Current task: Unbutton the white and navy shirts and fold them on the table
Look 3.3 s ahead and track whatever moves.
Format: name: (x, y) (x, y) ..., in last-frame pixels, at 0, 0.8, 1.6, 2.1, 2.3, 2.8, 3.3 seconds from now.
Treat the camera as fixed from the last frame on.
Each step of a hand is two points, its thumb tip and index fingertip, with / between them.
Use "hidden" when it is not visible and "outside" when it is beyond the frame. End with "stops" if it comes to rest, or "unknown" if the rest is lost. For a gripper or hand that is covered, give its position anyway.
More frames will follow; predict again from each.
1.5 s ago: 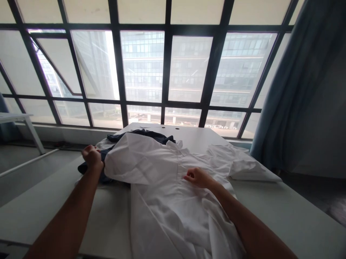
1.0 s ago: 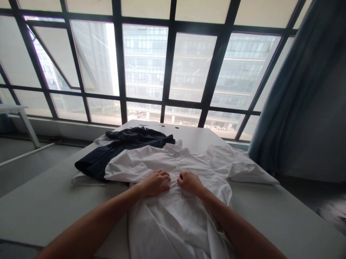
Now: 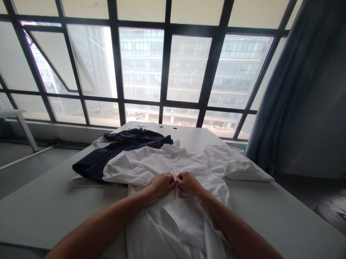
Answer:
left hand: (174, 182)/(173, 184) (175, 180)/(175, 182) (172, 195)/(171, 200) (180, 181)/(178, 182) (179, 179)/(177, 181) (174, 180)/(175, 182) (175, 181)/(175, 183)
right hand: (178, 180)/(178, 184) (178, 178)/(179, 184) (184, 180)/(184, 179) (180, 177)/(180, 183) stops

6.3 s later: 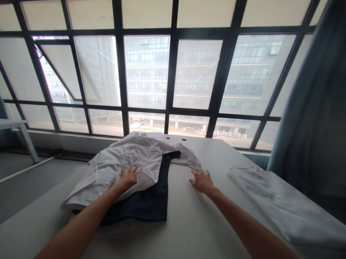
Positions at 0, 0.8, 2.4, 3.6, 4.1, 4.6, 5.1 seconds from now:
white button-up shirt: (127, 162) (109, 207) (106, 212) stops
white button-up shirt: (278, 201) (254, 201) hidden (188, 195) (198, 250) (194, 252) (192, 249)
left hand: (136, 179)/(142, 172) (152, 204)/(147, 207) (161, 220)/(157, 201) (169, 216)/(170, 210) (172, 239)/(176, 228) outside outside
right hand: (192, 180)/(192, 171) (252, 199)/(245, 198) unknown

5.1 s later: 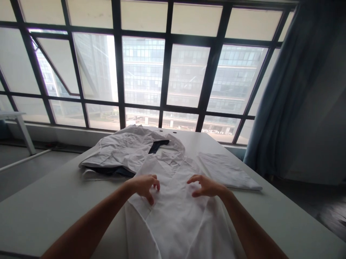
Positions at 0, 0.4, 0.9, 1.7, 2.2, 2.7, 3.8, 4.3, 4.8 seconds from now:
white button-up shirt: (176, 205) (173, 205) (173, 193) (165, 200) (166, 201) (168, 201) (169, 202) (169, 203) (173, 204)
left hand: (152, 203)/(158, 190) (155, 197)/(154, 193) (131, 148)/(128, 151) (156, 168)/(157, 168) (164, 186)/(165, 185) (167, 193)/(171, 190) (170, 189)/(171, 190) (169, 189)/(171, 190) (161, 211)/(162, 212)
right hand: (195, 196)/(188, 185) (185, 198)/(185, 197) (220, 158)/(220, 161) (184, 170)/(184, 172) (170, 187)/(170, 187) (171, 188)/(172, 190) (174, 189)/(175, 192) (174, 190)/(175, 192) (193, 194)/(194, 194)

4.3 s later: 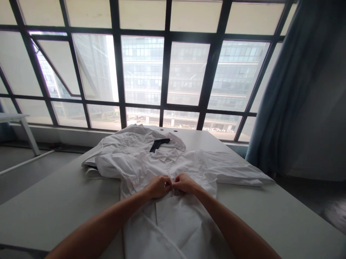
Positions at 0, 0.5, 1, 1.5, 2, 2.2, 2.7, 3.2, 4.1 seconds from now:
left hand: (170, 187)/(172, 188) (162, 208)/(164, 209) (171, 187)/(172, 184) (172, 184)/(172, 186) (172, 180)/(172, 183) (166, 185)/(166, 188) (168, 171)/(163, 182) (174, 172)/(168, 177) (168, 176)/(162, 178)
right hand: (174, 188)/(176, 189) (194, 192)/(195, 191) (175, 182)/(177, 185) (176, 182)/(176, 185) (179, 185)/(179, 188) (183, 182)/(186, 185) (181, 168)/(178, 160) (178, 173)/(174, 169) (183, 173)/(185, 173)

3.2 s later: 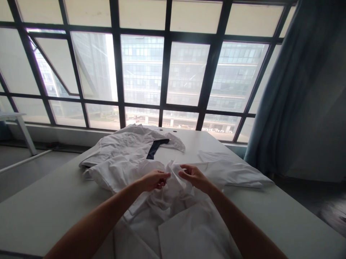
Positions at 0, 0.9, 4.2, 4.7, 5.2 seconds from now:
white button-up shirt: (171, 204) (170, 205) hidden (114, 150) (109, 154)
white button-up shirt: (224, 159) (224, 159) (224, 159) (226, 166) (193, 174)
left hand: (173, 173)/(167, 179) (167, 177)/(161, 180) unknown
right hand: (178, 175)/(174, 170) (183, 174)/(185, 175) (173, 159)/(173, 152) (206, 167)/(213, 166) (196, 175)/(201, 169)

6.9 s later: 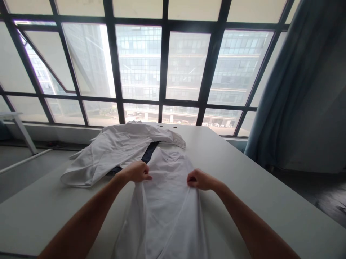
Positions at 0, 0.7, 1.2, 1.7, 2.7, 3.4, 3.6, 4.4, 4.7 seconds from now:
white button-up shirt: (165, 198) (175, 201) (183, 198) (171, 195) (173, 199) stops
left hand: (152, 178)/(145, 178) (166, 185)/(165, 186) (165, 174)/(168, 175) (92, 138)/(97, 134) (173, 185)/(170, 185) (173, 182)/(174, 185) (174, 183)/(175, 187) (174, 183)/(172, 187) (172, 177)/(170, 179)
right hand: (190, 183)/(188, 186) (179, 182)/(176, 183) (238, 151)/(239, 149) (188, 188)/(183, 173) (177, 181)/(178, 186) (177, 181)/(178, 187) (176, 180)/(177, 184) (174, 179)/(175, 180) (175, 176)/(173, 181)

